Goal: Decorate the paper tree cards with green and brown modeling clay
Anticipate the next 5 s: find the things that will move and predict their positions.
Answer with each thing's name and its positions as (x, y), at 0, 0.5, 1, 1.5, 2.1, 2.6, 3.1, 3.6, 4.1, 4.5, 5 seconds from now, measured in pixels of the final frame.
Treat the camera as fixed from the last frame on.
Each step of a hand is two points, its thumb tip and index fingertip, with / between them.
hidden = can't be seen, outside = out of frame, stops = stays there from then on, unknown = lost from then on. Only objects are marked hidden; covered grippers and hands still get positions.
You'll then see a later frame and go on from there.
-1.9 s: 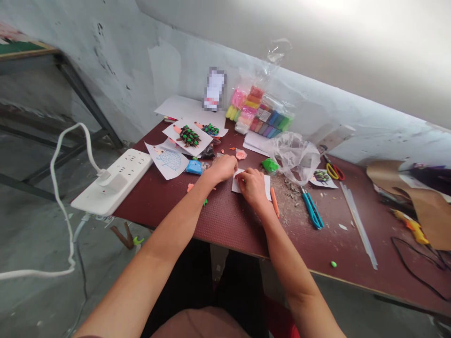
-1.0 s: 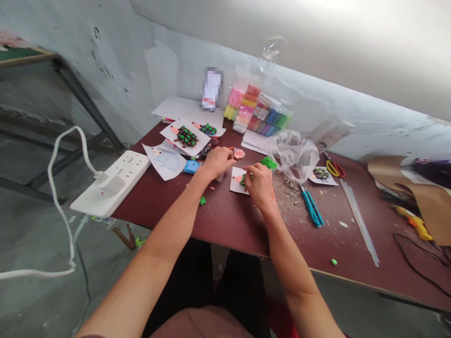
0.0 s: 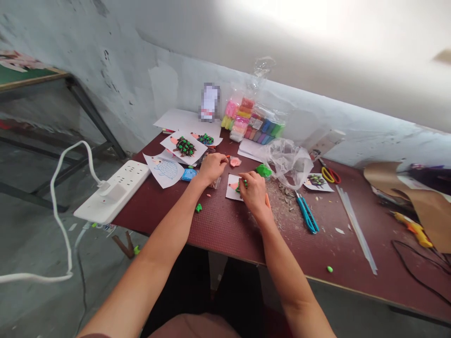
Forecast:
white card with green and brown clay hedgehog: (242, 189) (245, 189) (253, 187) stops
dark clay in clear plastic wrapper: (201, 161) (201, 161) (201, 161) (201, 161) (208, 159) (213, 158) (220, 168) (219, 169) stops
left hand: (224, 162)/(228, 163) (221, 160)/(224, 161) (213, 175)/(216, 174) (205, 176)/(212, 178) (206, 176)/(214, 176) (222, 159)/(219, 159) (229, 173)/(225, 172) (228, 172)/(225, 172) stops
right hand: (242, 179)/(236, 177) (237, 177)/(236, 184) (221, 186)/(221, 190) (212, 165)/(213, 167) (216, 161)/(216, 164) (223, 169)/(220, 169) (228, 169)/(227, 167) (231, 168)/(229, 170) (229, 168)/(226, 173) (229, 170)/(227, 177) (229, 171)/(230, 179)

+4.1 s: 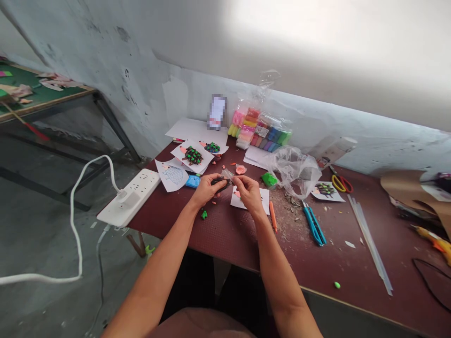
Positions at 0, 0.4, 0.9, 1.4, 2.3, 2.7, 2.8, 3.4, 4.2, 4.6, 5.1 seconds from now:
left hand: (230, 181)/(227, 182) (232, 182)/(227, 187) (231, 182)/(226, 184) (227, 179)/(224, 182) (224, 179)/(225, 184) (224, 180)/(224, 185) (225, 180)/(225, 186) (225, 177)/(224, 175) (217, 175)/(222, 167) (220, 180)/(224, 177) (225, 182)/(231, 180)
right hand: (233, 178)/(230, 182) (232, 180)/(231, 186) (233, 181)/(234, 188) (227, 183)/(226, 185) (234, 181)/(233, 183) (228, 184)/(224, 181) (227, 185)/(224, 183) (227, 185)/(223, 184) (242, 173)/(239, 174) (246, 177)/(244, 175) (244, 181)/(242, 183)

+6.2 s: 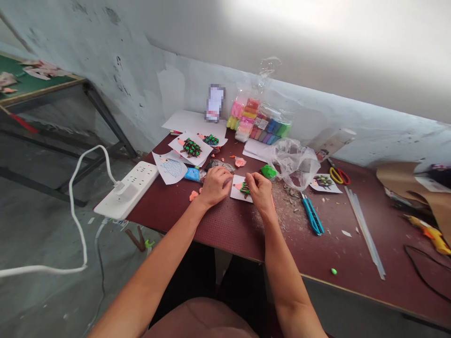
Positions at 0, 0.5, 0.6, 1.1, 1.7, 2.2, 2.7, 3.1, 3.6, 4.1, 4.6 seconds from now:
left hand: (230, 180)/(234, 179) (230, 181)/(233, 180) (230, 181)/(233, 181) (230, 183)/(234, 181) (233, 192)/(239, 178) stops
right hand: (246, 174)/(245, 183) (247, 177)/(243, 176) (247, 177)/(243, 175) (248, 177)/(246, 177) (247, 182)/(243, 182) stops

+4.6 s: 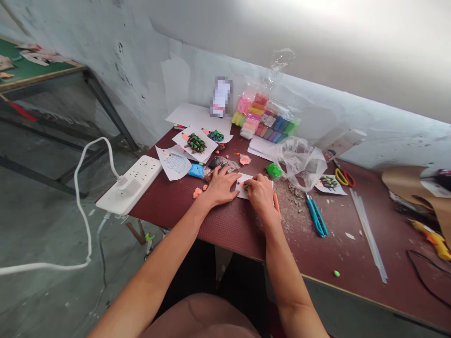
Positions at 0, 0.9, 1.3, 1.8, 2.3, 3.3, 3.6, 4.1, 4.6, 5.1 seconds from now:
left hand: (237, 189)/(242, 177) (235, 190)/(241, 178) (235, 190)/(240, 178) (230, 181)/(238, 175) (235, 169)/(244, 166) (240, 162)/(245, 159) (242, 163)/(249, 161) (241, 161)/(245, 162) (242, 160)/(247, 160) (246, 162)/(248, 162)
right hand: (250, 184)/(243, 184) (276, 184)/(271, 180) (275, 183)/(270, 180) (276, 181)/(270, 177) (275, 181)/(270, 177) (272, 183)/(267, 180) stops

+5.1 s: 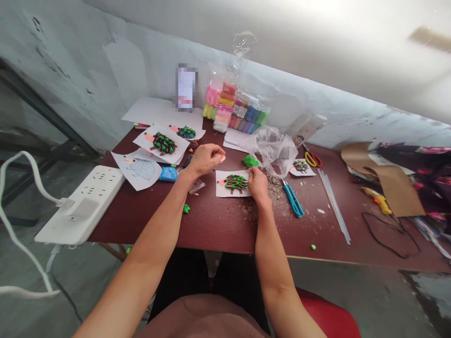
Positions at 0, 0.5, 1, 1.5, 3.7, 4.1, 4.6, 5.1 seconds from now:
white card with green and brown clay hedgehog: (235, 183) (235, 178) (241, 175) (244, 169) (210, 142) (199, 126) (188, 120) (190, 123)
flat lump of pink clay: (221, 157) (218, 158) (214, 169) (210, 181) stops
left hand: (222, 156)/(225, 157) (218, 158)/(222, 158) (211, 171)/(216, 174) (217, 163)/(228, 162) (226, 160)/(228, 153) (223, 161)/(221, 153) (220, 163)/(222, 154) (220, 163)/(221, 158)
right hand: (251, 174)/(246, 171) (254, 172)/(248, 169) (260, 170)/(254, 168) (262, 167)/(258, 165) (225, 148)/(226, 143) (211, 134)/(213, 129) (199, 128)/(200, 120) (203, 130)/(204, 123)

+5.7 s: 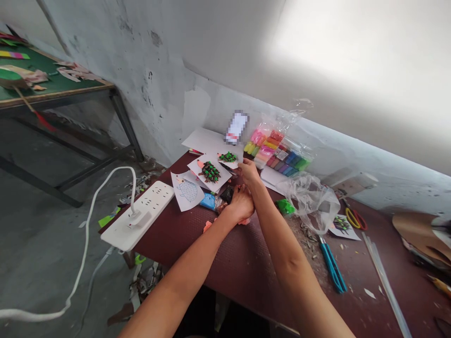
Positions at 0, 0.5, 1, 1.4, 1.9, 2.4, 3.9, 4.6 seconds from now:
left hand: (250, 203)/(253, 193) (251, 203)/(256, 192) (249, 206)/(255, 194) (249, 206)/(253, 195) (251, 205)/(255, 194) (250, 204)/(254, 193) (252, 201)/(258, 192) (259, 205)/(258, 195)
right hand: (235, 165)/(236, 159) (237, 166)/(234, 162) (238, 167)/(237, 163) (238, 166)/(237, 163) (239, 165)/(239, 161) (235, 167)/(236, 161) (240, 173)/(237, 171) (272, 189)/(268, 185)

